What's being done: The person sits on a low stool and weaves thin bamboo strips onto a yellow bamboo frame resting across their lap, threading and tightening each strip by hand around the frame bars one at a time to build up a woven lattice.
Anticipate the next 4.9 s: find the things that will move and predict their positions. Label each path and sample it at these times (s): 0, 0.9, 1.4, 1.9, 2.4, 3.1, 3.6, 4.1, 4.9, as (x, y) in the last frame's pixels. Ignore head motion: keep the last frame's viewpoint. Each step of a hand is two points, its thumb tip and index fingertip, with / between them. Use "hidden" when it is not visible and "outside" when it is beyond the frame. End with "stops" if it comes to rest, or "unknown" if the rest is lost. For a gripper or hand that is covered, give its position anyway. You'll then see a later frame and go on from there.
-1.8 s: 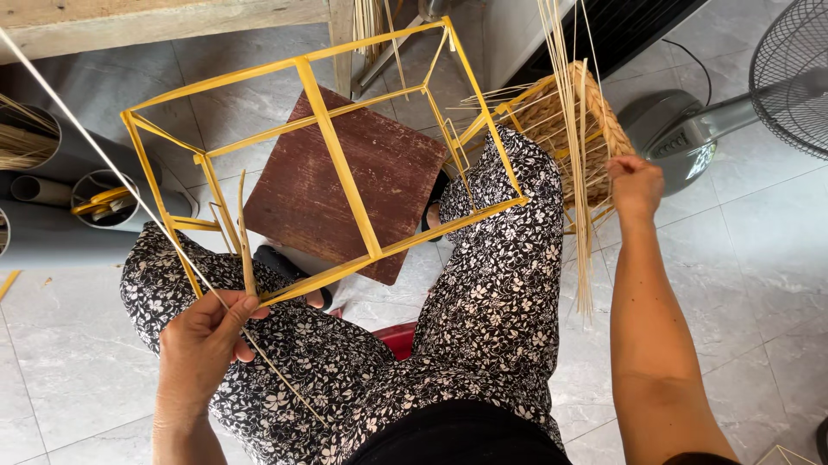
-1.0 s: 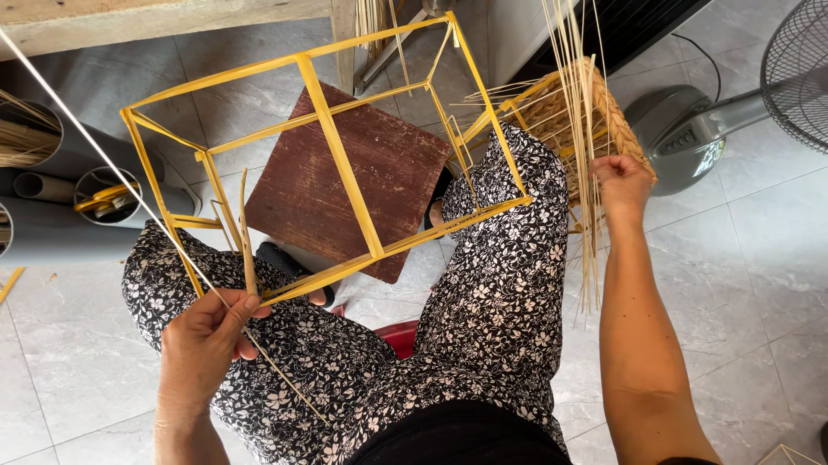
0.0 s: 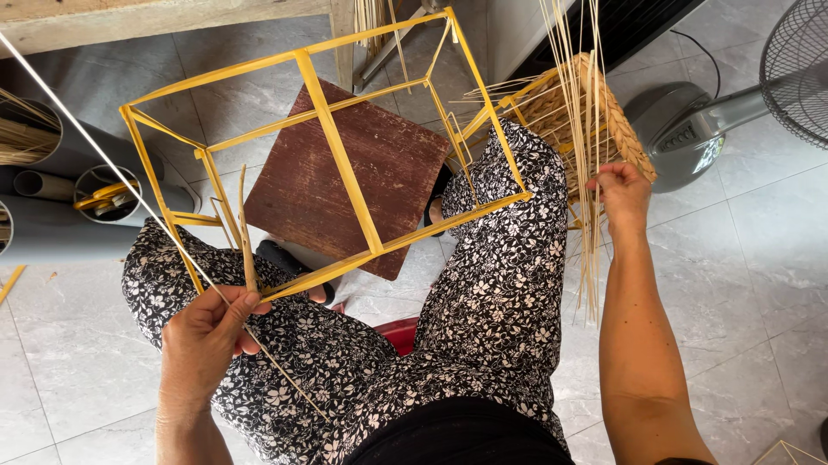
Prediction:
yellow rectangular frame: (331, 155) (315, 163) (245, 187) outside outside outside outside outside outside
thin pale bamboo strip: (144, 204) (130, 217) (57, 262) outside outside outside outside outside outside
thin pale bamboo strip: (598, 110) (608, 97) (509, 210) outside outside outside outside outside outside
short flat tan fiber strand: (245, 232) (227, 241) (150, 268) outside outside outside outside outside outside
left hand: (250, 295)/(255, 297) (231, 302)/(237, 304) (154, 332)/(163, 331) outside outside outside outside outside outside
right hand: (598, 169)/(597, 163) (607, 188)/(610, 181) (489, 284)/(481, 280) outside outside outside outside outside outside

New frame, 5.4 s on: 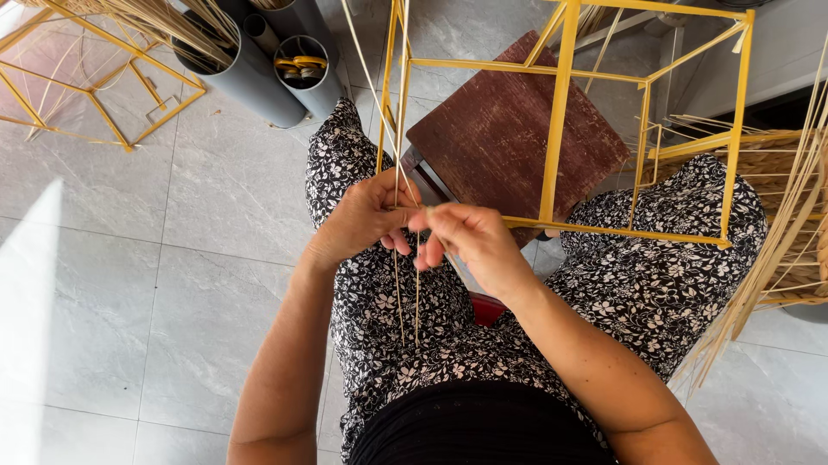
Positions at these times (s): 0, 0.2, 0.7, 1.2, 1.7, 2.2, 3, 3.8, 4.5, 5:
yellow rectangular frame: (559, 103) (558, 93) (555, 97) (533, 82) (539, 83) (554, 86) (582, 93) (574, 86) (559, 81) (569, 83)
thin pale bamboo strip: (400, 116) (394, 110) (390, 113) (340, 102) (373, 102) (380, 100) (411, 66) (389, 106) stops
thin pale bamboo strip: (382, 116) (408, 110) (407, 113) (401, 98) (410, 99) (414, 101) (460, 87) (443, 109) stops
thin pale bamboo strip: hidden hidden hidden hidden hidden hidden outside (767, 86) (461, 102) (465, 107)
short flat tan fiber strand: (431, 213) (444, 151) (435, 230) (429, 161) (435, 221) (436, 191) (480, 152) (462, 139) (439, 131) (449, 134)
left hand: (418, 209)/(414, 203) (427, 196)/(414, 201) (419, 195)/(420, 207) (410, 186)/(401, 188) (378, 187)/(371, 158) (427, 196)/(426, 192) (463, 194)/(460, 205) (447, 183)/(446, 187) (437, 177)/(432, 179) (443, 181)/(436, 182)
right hand: (441, 215)/(420, 228) (449, 223)/(427, 229) (440, 243)/(428, 258) (439, 212)/(426, 196) (444, 234)/(438, 243) (461, 166)/(440, 169) (815, 240)/(803, 241) (825, 70)/(816, 69) (452, 133)/(448, 132) (453, 148)/(449, 149)

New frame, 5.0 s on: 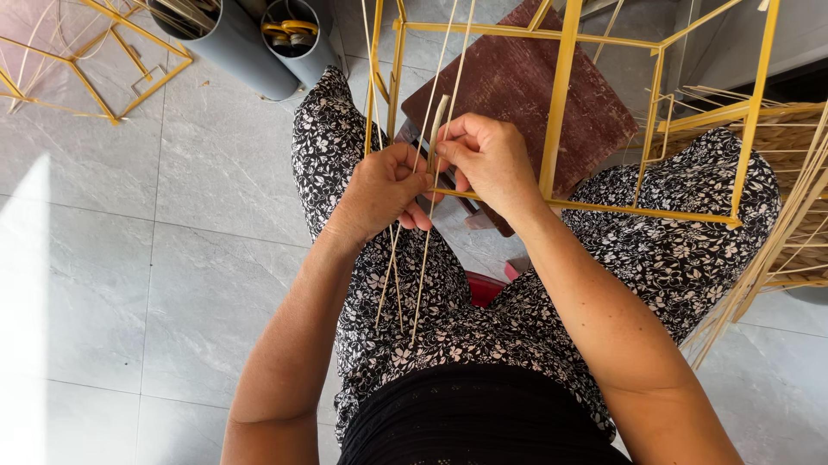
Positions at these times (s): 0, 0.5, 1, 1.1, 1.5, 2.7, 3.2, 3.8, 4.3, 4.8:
yellow rectangular frame: (560, 78) (568, 70) (575, 74) (577, 68) (572, 64) (566, 59) (576, 60) (575, 59) (579, 53) (576, 48)
thin pale bamboo strip: (375, 101) (376, 97) (387, 97) (392, 91) (395, 88) (389, 81) (394, 80) (397, 80) (391, 72) (383, 71)
thin pale bamboo strip: (430, 103) (425, 97) (438, 97) (438, 92) (431, 88) (424, 82) (423, 81) (418, 81) (444, 75) (442, 76)
thin pale bamboo strip: (453, 101) (448, 104) (454, 100) (451, 98) (430, 95) (435, 89) (441, 89) (452, 85) (455, 81) (464, 80)
short flat tan fiber strand: (436, 129) (439, 131) (444, 186) (444, 192) (453, 202) (458, 149) (459, 198) (464, 161) (460, 188) (468, 151)
left hand: (430, 177)/(423, 178) (431, 171)/(420, 164) (439, 176)/(450, 177) (441, 173)/(447, 181) (437, 193)/(439, 183) (444, 166)/(432, 189) (445, 184)/(453, 179) (456, 170)/(442, 191) (425, 174)/(421, 144) (455, 169)/(457, 179)
right hand: (440, 143)/(437, 144) (500, 167)/(489, 171) (440, 187)/(435, 169) (449, 191)/(441, 190) (462, 211)/(453, 226) (475, 207)/(476, 186) (468, 211)/(458, 238) (462, 180)/(465, 142) (478, 199)/(460, 216) (584, 150)/(550, 145)

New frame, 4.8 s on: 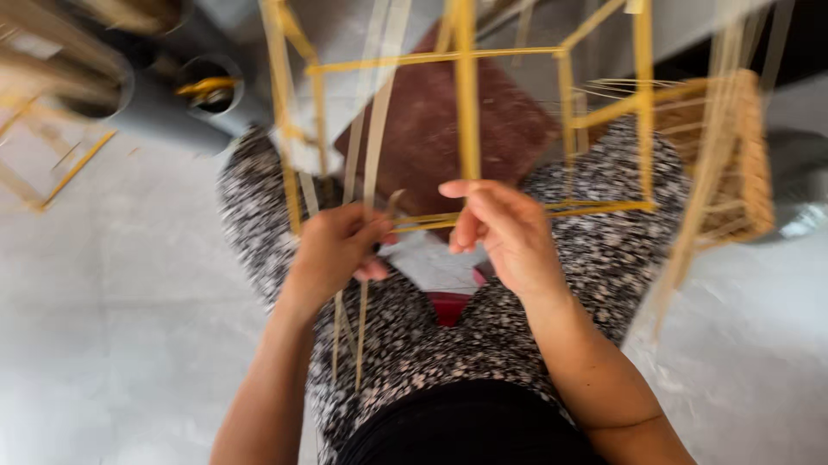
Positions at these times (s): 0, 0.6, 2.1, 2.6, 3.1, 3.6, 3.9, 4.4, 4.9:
yellow rectangular frame: (466, 101) (468, 95) (474, 92) (466, 87) (465, 97) (463, 94) (474, 89) (478, 81) (471, 59)
thin pale bamboo strip: (298, 149) (305, 96) (301, 149) (300, 150) (299, 152) (302, 150) (307, 145) (300, 135) (278, 84)
thin pale bamboo strip: (354, 142) (364, 104) (353, 140) (341, 139) (339, 147) (336, 145) (345, 141) (351, 132) (343, 80)
thin pale bamboo strip: (375, 142) (376, 105) (373, 139) (368, 138) (366, 144) (362, 142) (372, 139) (367, 131) (356, 92)
thin pale bamboo strip: hidden (747, 152) (756, 131) (402, 113) (394, 131) (390, 138) (397, 136) (382, 130) (365, 85)
short flat tan fiber strand: (393, 203) (405, 197) (400, 192) (386, 185) (386, 186) (387, 182) (398, 214) (407, 226) (408, 206)
left hand: (384, 223)/(389, 229) (398, 214)/(405, 223) (392, 212)/(394, 216) (385, 203)/(383, 209) (382, 202)/(381, 206) (381, 198)/(379, 191) (390, 201)/(403, 197) (392, 211)/(398, 208) (393, 202)/(394, 205)
right hand: (486, 193)/(460, 190) (731, 185)/(735, 190) (798, 52)/(795, 57) (402, 97)/(405, 96) (389, 133)/(393, 134) (426, 242)/(415, 220) (405, 218)/(395, 186) (419, 234)/(416, 247) (573, 154)/(551, 163)

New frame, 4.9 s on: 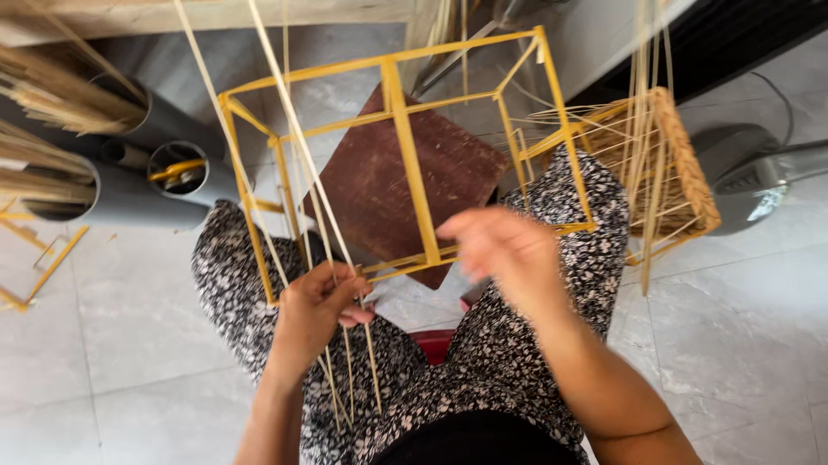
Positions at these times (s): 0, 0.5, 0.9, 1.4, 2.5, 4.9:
yellow rectangular frame: (404, 161) (417, 162) (416, 166) (422, 170) (402, 144) (386, 141)
thin pale bamboo strip: (252, 207) (255, 169) (259, 174) (271, 194) (248, 141) hidden
thin pale bamboo strip: (304, 194) (312, 165) (315, 174) (321, 186) (304, 146) hidden
thin pale bamboo strip: (316, 200) (320, 169) (324, 179) (333, 195) (317, 149) hidden
thin pale bamboo strip: (322, 194) (329, 171) (332, 180) (344, 196) (330, 152) hidden
thin pale bamboo strip: hidden (659, 98) (703, 101) hidden hidden hidden
short flat tan fiber strand: (372, 281) (370, 264) (370, 271) (374, 267) hidden hidden
left hand: (358, 282)/(360, 284) (369, 276)/(372, 277) (368, 278)/(373, 281) (374, 278)/(377, 280) (358, 249)/(361, 248) (349, 261)/(347, 262)
right hand: (485, 234)/(470, 243) (613, 131)/(614, 137) (746, 218)/(735, 215) (665, 341)/(660, 338) (613, 51)/(607, 38) (693, 193)/(694, 199)

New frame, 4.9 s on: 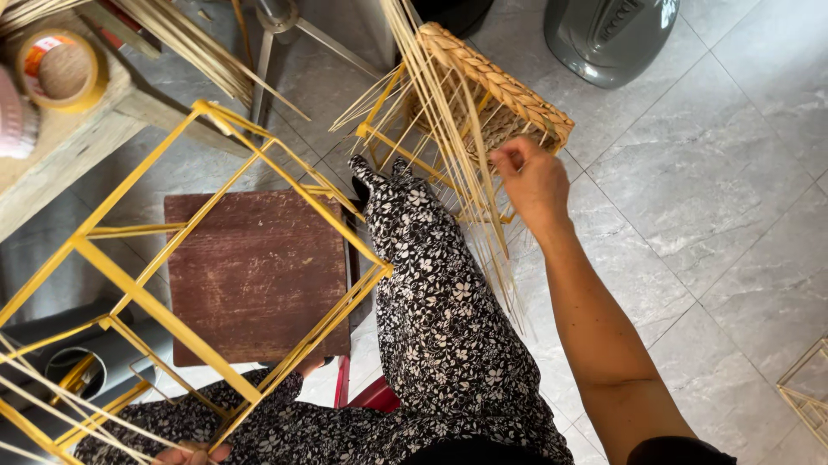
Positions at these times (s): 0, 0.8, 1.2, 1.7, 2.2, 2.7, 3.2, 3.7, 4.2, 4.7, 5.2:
yellow rectangular frame: (175, 287) (175, 312) (171, 322) (151, 342) (114, 370) (99, 384) (101, 388) (108, 380) (97, 395) (102, 386) (111, 385)
thin pale bamboo strip: hidden hidden hidden (73, 461) outside outside outside outside outside outside outside
thin pale bamboo strip: hidden hidden hidden (87, 449) (88, 457) (86, 464) outside (94, 457) outside (89, 459) (94, 460)
thin pale bamboo strip: hidden hidden hidden (107, 433) (101, 442) (97, 451) (97, 455) (101, 449) (93, 462) (80, 459) (98, 455)
long flat tan fiber strand: (481, 149) (520, 135) (561, 123) (406, 344) (240, 411) (215, 426) (223, 432) (241, 413) (170, 392) (89, 382) (90, 373)
left hand: (205, 441)/(210, 437) (202, 462)/(208, 454) outside/(209, 458) outside outside outside outside outside outside outside outside
right hand: (491, 156)/(500, 159) (518, 141)/(519, 127) (567, 126)/(570, 111) (470, 293)/(465, 285) (261, 391)/(252, 383) (250, 397)/(241, 391) outside outside outside outside (216, 461)/(187, 442)

